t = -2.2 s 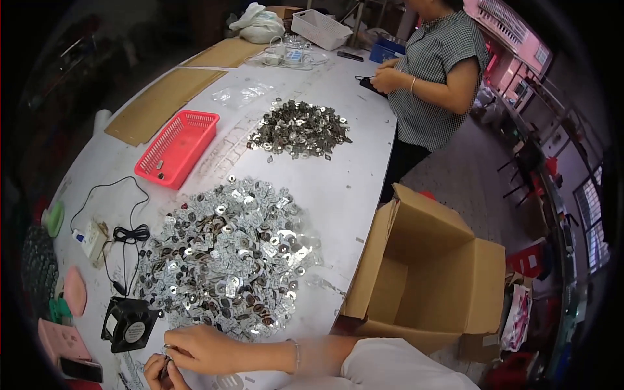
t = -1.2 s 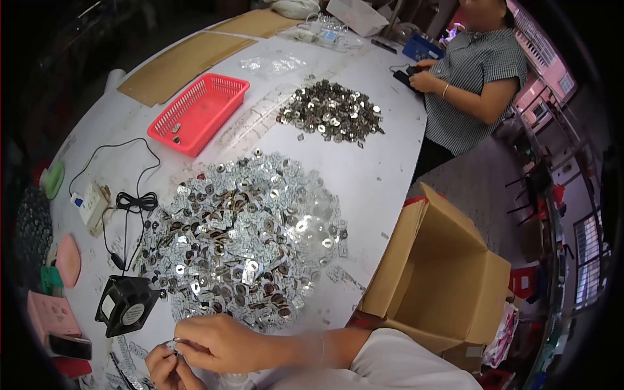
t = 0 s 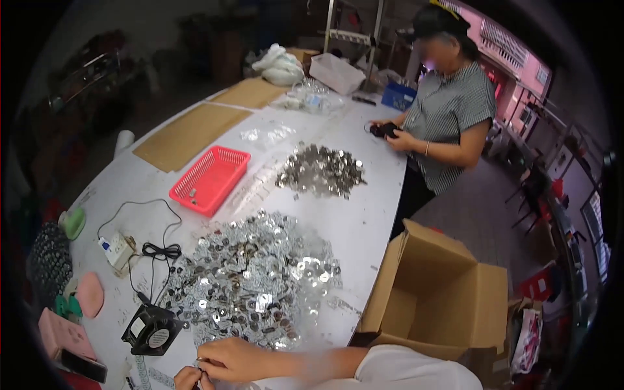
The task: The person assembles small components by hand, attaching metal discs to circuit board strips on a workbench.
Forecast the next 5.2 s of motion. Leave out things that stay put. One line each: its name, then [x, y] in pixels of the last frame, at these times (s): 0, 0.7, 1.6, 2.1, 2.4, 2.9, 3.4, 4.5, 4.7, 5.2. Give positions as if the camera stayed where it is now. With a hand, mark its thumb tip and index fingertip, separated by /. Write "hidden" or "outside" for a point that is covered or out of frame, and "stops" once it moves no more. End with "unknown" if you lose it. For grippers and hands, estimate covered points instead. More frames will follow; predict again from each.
circuit board strip: [199, 369] [202, 369] [210, 347] [212, 338] [203, 355] [218, 379] [210, 374] [212, 376] [214, 377] [209, 373]
left hand: [205, 376]/[200, 371] [204, 375]/[198, 371] [205, 358]/[198, 351] [214, 354]/[204, 345] [207, 363]/[198, 353] [216, 387]/[211, 380] [210, 386]/[200, 381] [208, 382]/[201, 377] [210, 384]/[204, 379] [208, 385]/[198, 379]
right hand: [205, 365]/[211, 360] [209, 363]/[214, 359] [217, 343]/[221, 349] [215, 332]/[223, 340] [225, 316]/[232, 316] [226, 374]/[224, 375] [212, 367]/[222, 371] [224, 370]/[223, 372] [226, 373]/[226, 376] [214, 369]/[221, 372]

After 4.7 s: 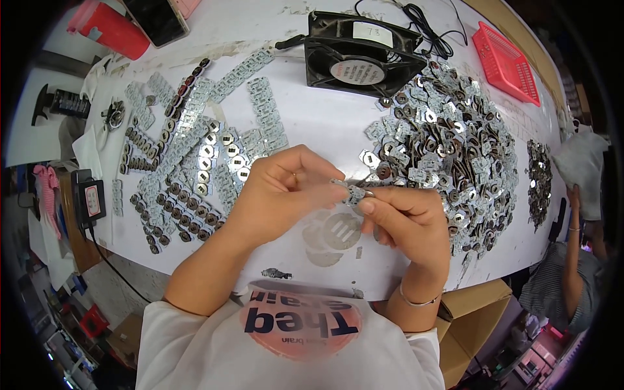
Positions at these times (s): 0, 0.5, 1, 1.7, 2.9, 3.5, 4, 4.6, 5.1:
circuit board strip: [349, 191] [360, 184] [379, 184] [345, 192] hidden hidden hidden hidden hidden
circuit board strip: [266, 114] [266, 114] [266, 114] [266, 114] [266, 114] [318, 204] [349, 190] [341, 190] [340, 216]
left hand: [338, 193]/[336, 178] [331, 189]/[339, 174] [355, 191]/[361, 180] [327, 197]/[336, 182] [355, 203]/[353, 184] [290, 175]/[303, 139] [328, 197]/[337, 175] [336, 199]/[343, 180] [332, 214]/[330, 203]
right hand: [368, 204]/[359, 203] [371, 189]/[370, 200] [386, 184]/[387, 197] [357, 209]/[351, 203] [400, 181]/[398, 193] [402, 176]/[401, 181] [402, 175]/[399, 178] [378, 186]/[375, 187] [366, 214]/[357, 219]

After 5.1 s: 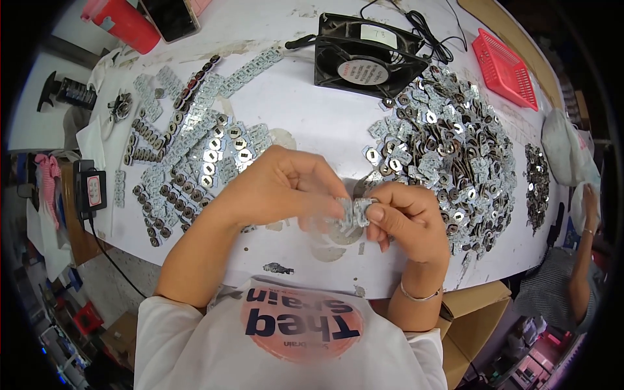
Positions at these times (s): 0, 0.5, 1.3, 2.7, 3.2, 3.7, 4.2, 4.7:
circuit board strip: [345, 210] [364, 177] [335, 178] [298, 176] [374, 179] [344, 177] [339, 182] [365, 177]
left hand: [337, 207]/[336, 196] [347, 180]/[350, 168] [339, 187]/[340, 172] [324, 173]/[330, 165] [352, 186]/[362, 173] [349, 183]/[357, 165] [341, 188]/[343, 174] [351, 178]/[356, 165]
right hand: [370, 207]/[361, 213] [378, 179]/[379, 193] [378, 190]/[373, 189] [386, 163]/[383, 170] [384, 177]/[379, 185] [386, 187]/[385, 174] [370, 198]/[365, 199] [384, 168]/[378, 183]

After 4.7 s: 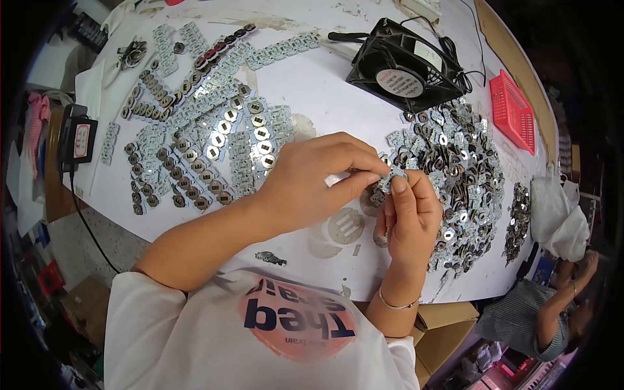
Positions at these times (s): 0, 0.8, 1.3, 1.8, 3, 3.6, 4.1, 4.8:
circuit board strip: [382, 181] [363, 174] [375, 179] [392, 180] [369, 188] [385, 181] [377, 182] [377, 196]
left hand: [370, 179]/[379, 168] [369, 181]/[378, 161] [378, 197]/[376, 186] [369, 175]/[381, 165] [360, 189]/[359, 175] [365, 177]/[380, 165] [367, 186]/[374, 174] [359, 193]/[374, 177]
right hand: [401, 177]/[391, 190] [402, 184]/[399, 183] [403, 189]/[395, 201] [407, 178]/[399, 191] [380, 199]/[373, 208] [393, 183]/[390, 201] [405, 183]/[399, 195] [389, 192]/[385, 209]

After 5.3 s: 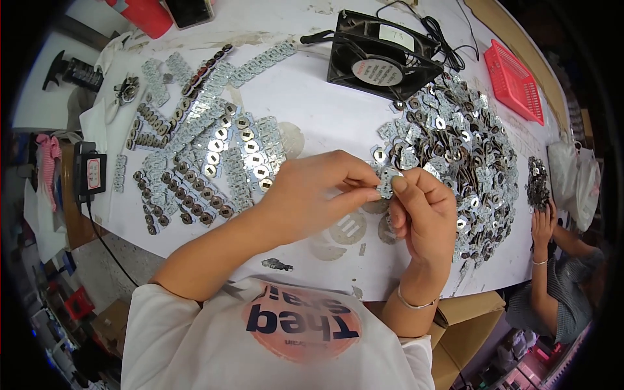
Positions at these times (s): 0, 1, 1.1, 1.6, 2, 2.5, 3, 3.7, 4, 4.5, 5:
circuit board strip: hidden [338, 167] [352, 192] [346, 190] [337, 191] [332, 194] [336, 187] [362, 181] [339, 184] [334, 184] [332, 187]
left hand: [362, 197]/[368, 181] [326, 165]/[312, 129] [346, 200]/[347, 163] [344, 202]/[346, 186] [343, 202]/[347, 185] [335, 202]/[340, 185] [345, 202]/[350, 183] [348, 194]/[359, 175] [348, 192]/[349, 175] [339, 191]/[338, 179] [341, 208]/[343, 195]
right hand: [396, 178]/[393, 195] [391, 195]/[390, 186] [395, 196]/[392, 182] [393, 198]/[391, 193] [388, 200]/[385, 195] [382, 203]/[378, 199] [378, 191]/[372, 196] [387, 181]/[389, 189] [390, 190]/[388, 184] [384, 197]/[373, 201] [378, 196]/[372, 207]

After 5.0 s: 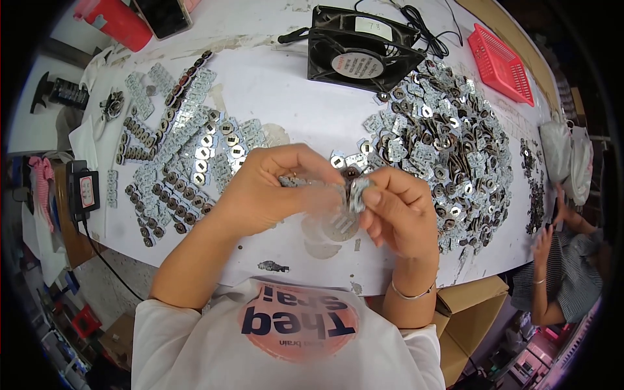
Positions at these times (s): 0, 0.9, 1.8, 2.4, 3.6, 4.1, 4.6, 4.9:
circuit board strip: [320, 185] [355, 176] [332, 179] [364, 174] [349, 171] [350, 166] [351, 173] [343, 185]
left hand: [331, 205]/[331, 192] [336, 182]/[345, 169] [337, 198]/[342, 183] [342, 183]/[350, 171] [322, 181]/[331, 168] [327, 174]/[328, 159] [341, 183]/[343, 164] [333, 185]/[332, 172]
right hand: [368, 190]/[362, 202] [369, 175]/[368, 186] [367, 189]/[358, 196] [376, 175]/[373, 184] [358, 179]/[360, 192] [361, 172]/[360, 188] [394, 172]/[397, 172] [359, 196]/[355, 193]

